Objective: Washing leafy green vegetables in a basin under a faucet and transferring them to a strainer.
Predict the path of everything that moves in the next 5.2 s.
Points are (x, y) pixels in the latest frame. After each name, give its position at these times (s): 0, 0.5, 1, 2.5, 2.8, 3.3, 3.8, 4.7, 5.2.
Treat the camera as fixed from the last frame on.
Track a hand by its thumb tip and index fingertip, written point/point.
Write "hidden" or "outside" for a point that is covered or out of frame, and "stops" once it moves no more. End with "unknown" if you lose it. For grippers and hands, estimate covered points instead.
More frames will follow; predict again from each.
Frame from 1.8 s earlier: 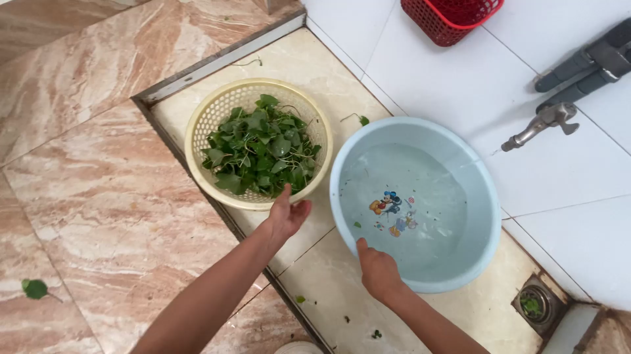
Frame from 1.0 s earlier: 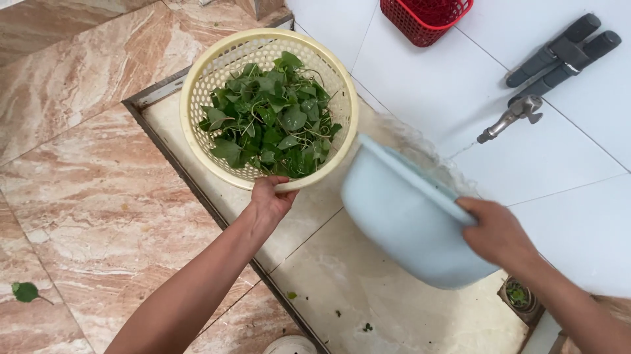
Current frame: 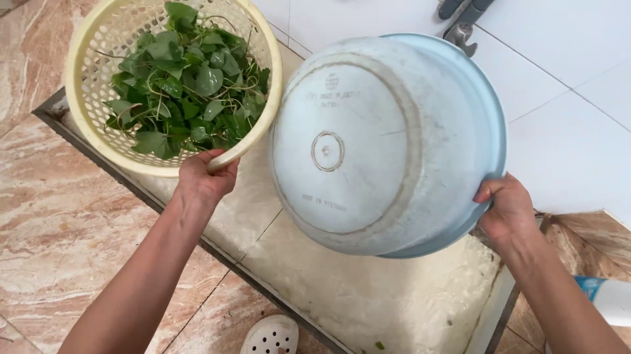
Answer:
yellow plastic strainer basket: (174, 81) (151, 66) (206, 73) (296, 112) (284, 101) (308, 91) (296, 79) (293, 70) (308, 68)
light blue plastic basin: (386, 146) (360, 159) (372, 170) stops
bunch of leafy green vegetables: (187, 87) (169, 74) (216, 80) (279, 109) (292, 103) (355, 162) (354, 166) (334, 162) (353, 167)
metal faucet lever handle: (467, 46) (467, 46) (484, 31) (491, 22) stops
left hand: (214, 152)/(220, 151) (201, 144)/(209, 141) (229, 156)/(234, 154) (267, 198)/(256, 175) (268, 189)/(253, 171) (274, 180)/(252, 151) (272, 176)/(243, 149) (258, 166)/(238, 144) (262, 159)/(241, 132)
right hand: (480, 197)/(474, 172) (373, 220)/(370, 213) (433, 52)/(456, 34) (296, 151)/(301, 100) (343, 127)/(355, 88) (406, 213)/(424, 174) (326, 247)/(331, 216) (318, 97)/(353, 50) (300, 145)/(300, 124)

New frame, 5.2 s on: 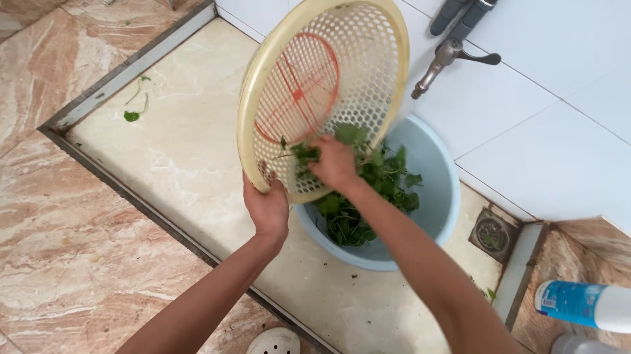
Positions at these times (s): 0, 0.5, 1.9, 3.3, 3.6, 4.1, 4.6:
yellow plastic strainer basket: (321, 98) (316, 98) (207, 133) (218, 139) stops
bunch of leafy green vegetables: (360, 187) (368, 199) stops
left hand: (277, 179)/(259, 154) (280, 187)/(259, 161) (220, 182)/(221, 183) (268, 157)/(265, 158) (285, 209)/(284, 216) (277, 226)/(277, 219) (294, 187)/(299, 182)
right hand: (310, 166)/(311, 147) (355, 144)/(364, 131) (405, 131)/(397, 128) (387, 131)/(383, 120) (296, 184)/(285, 183) (370, 160)/(366, 152) (340, 155)/(329, 148)

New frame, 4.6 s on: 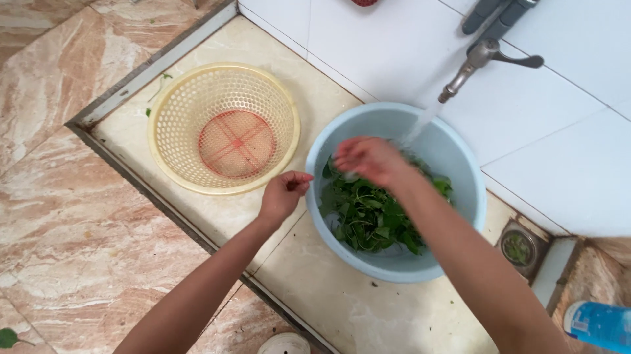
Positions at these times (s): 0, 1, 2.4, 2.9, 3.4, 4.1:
bunch of leafy green vegetables: (383, 206) (367, 197) (380, 205) (392, 205) (390, 199) (380, 205)
left hand: (304, 186)/(310, 181) (356, 180)/(352, 173) (343, 204)/(348, 187) (337, 215)/(351, 215) (345, 204)/(359, 186) (350, 208)/(366, 174)
right hand: (353, 154)/(342, 147) (373, 189)/(376, 182) (375, 210)/(388, 188) (354, 200)/(363, 182) (367, 218)/(368, 210) (400, 200)/(431, 199)

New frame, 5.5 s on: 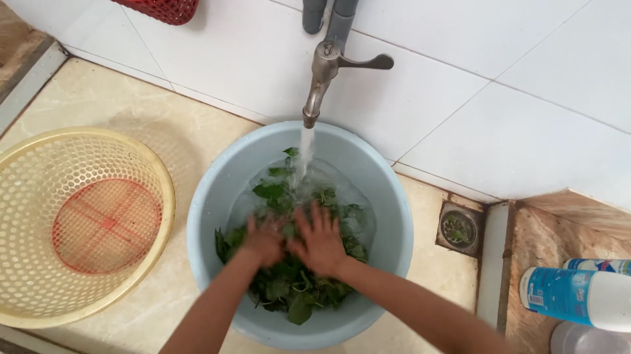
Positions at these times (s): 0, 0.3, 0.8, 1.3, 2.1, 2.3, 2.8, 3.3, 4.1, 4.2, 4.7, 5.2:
bunch of leafy green vegetables: (294, 251) (283, 236) (296, 227) (284, 236) (303, 217) (286, 223) (284, 220) (295, 224) (287, 223) (289, 222) (286, 227) (277, 235)
left hand: (284, 247)/(282, 225) (292, 254)/(280, 225) (279, 247)/(272, 228) (259, 256)/(258, 231) (295, 249)/(295, 173) (279, 240)/(252, 209) (275, 217)/(272, 201) (256, 237)/(259, 225) (266, 264)/(271, 234) (270, 260)/(268, 233) (265, 264)/(266, 240) (272, 254)/(272, 187)
right hand: (301, 228)/(312, 203) (310, 231)/(304, 199) (304, 235)/(314, 204) (305, 243)/(298, 216) (320, 169)/(308, 168) (334, 188)/(346, 185) (300, 217)/(294, 213) (341, 183)/(337, 166) (295, 214)/(303, 183) (288, 226)/(297, 192) (303, 235)/(303, 201) (283, 210)/(282, 190)

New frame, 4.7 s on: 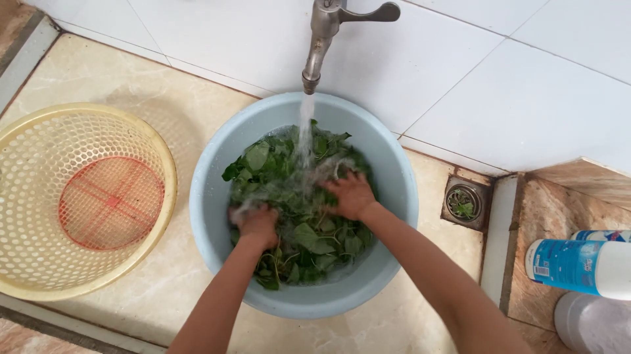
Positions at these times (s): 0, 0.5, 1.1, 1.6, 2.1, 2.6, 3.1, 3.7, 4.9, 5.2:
bunch of leafy green vegetables: (299, 206) (295, 207) (302, 199) (307, 204) (302, 199) (315, 180) (307, 199) (307, 199) (308, 200) (302, 196)
left hand: (277, 243)/(278, 220) (292, 225)/(292, 158) (279, 187)/(286, 164) (262, 212)/(273, 188) (301, 225)/(291, 152) (265, 214)/(290, 138) (288, 249)/(277, 195) (298, 212)/(300, 195) (283, 214)/(299, 181) (293, 208)/(287, 158)
right hand: (317, 214)/(317, 181) (302, 182)/(300, 164) (315, 179)/(341, 144) (322, 210)/(311, 172) (313, 175)/(320, 156) (369, 127)/(360, 120) (331, 225)/(330, 183) (317, 197)/(321, 184) (326, 187)/(331, 151) (300, 186)/(311, 166)

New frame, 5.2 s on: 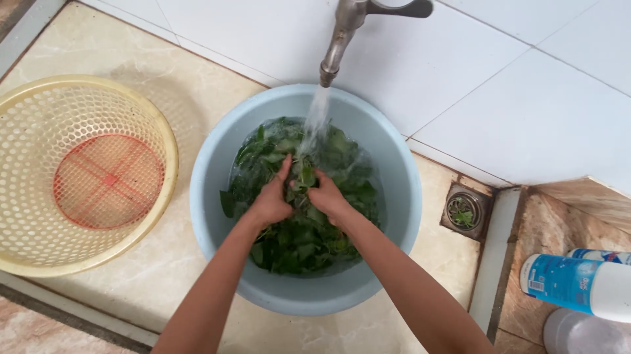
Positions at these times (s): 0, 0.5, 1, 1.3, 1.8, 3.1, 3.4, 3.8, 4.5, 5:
bunch of leafy green vegetables: (302, 197) (322, 166) (308, 199) (307, 195) (305, 201) (304, 202) (307, 208) (308, 222) (331, 187) (286, 188)
left hand: (292, 209)/(290, 158) (294, 177)/(327, 117) (304, 226)/(295, 200) (288, 244)/(286, 213) (298, 222)/(293, 214) (276, 228)/(278, 216) (306, 187)/(291, 138) (276, 261)/(292, 199) (339, 239)/(301, 119) (332, 218)/(253, 100)
right hand: (301, 187)/(312, 168) (371, 117)/(358, 114) (317, 213)/(327, 183) (326, 226)/(325, 195) (382, 101)/(383, 85) (327, 227)/(319, 204) (308, 158)/(317, 138) (317, 215)/(335, 188) (354, 150)/(334, 139) (337, 160)/(288, 133)

